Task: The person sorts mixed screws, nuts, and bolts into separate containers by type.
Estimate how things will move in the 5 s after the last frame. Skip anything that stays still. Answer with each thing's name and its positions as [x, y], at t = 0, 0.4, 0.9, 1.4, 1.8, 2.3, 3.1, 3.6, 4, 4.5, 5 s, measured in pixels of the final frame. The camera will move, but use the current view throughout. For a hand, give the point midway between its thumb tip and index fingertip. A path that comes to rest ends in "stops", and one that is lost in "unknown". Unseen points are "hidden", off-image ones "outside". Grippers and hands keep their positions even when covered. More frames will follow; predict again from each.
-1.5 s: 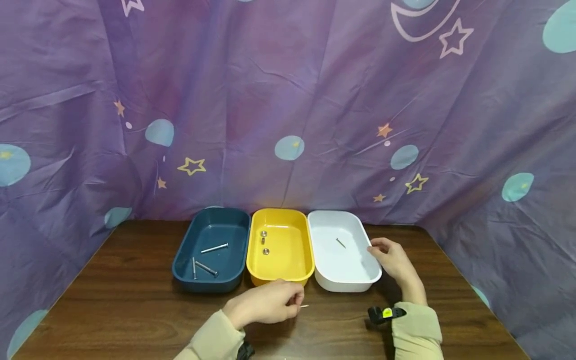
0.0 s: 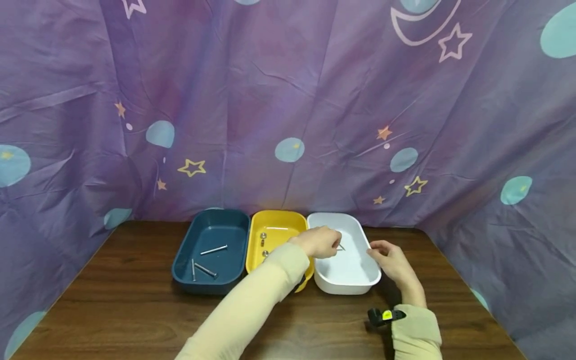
left hand: [339, 247] [344, 240] [342, 237] [345, 235] [347, 242] [341, 254] [314, 277] [297, 286] [283, 299] [274, 307] [273, 309]

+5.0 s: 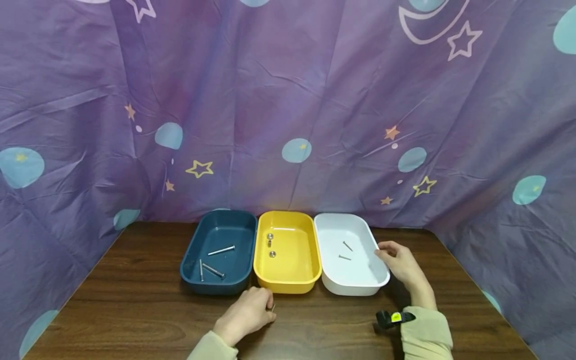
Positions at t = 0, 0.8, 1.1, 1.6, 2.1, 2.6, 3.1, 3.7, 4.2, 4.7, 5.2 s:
small brass screw: [274, 308] [284, 316] [297, 317] [328, 304] [346, 272] [351, 246] [348, 240] [328, 261] stops
left hand: [281, 310] [286, 313] [299, 314] [328, 297] [344, 267] [348, 243] [349, 235] [347, 235] [342, 231] [340, 233] [333, 238]

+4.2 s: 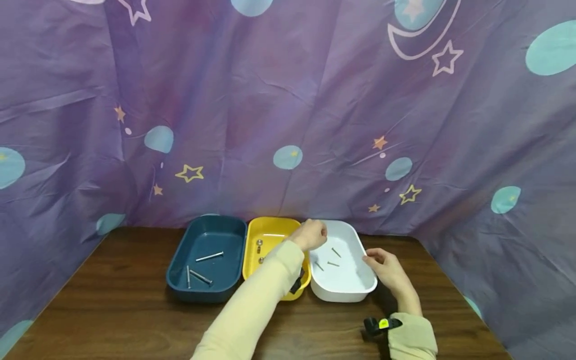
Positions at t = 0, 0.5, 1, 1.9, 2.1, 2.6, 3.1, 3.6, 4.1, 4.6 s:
small brass screw: hidden hidden hidden [255, 306] hidden hidden hidden [255, 306] [259, 310] [263, 314]
left hand: [332, 237] [330, 239] [323, 244] [298, 276] [295, 279] [289, 290] [271, 298] [262, 309] stops

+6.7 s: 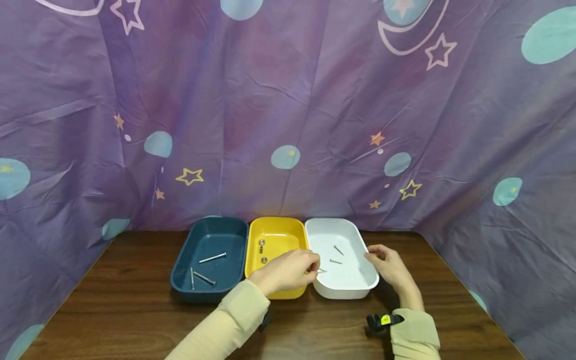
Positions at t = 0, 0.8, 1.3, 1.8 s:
small brass screw: [320, 272] [330, 244] [332, 242] [320, 264]
left hand: [322, 270] [331, 242] [334, 240] unknown

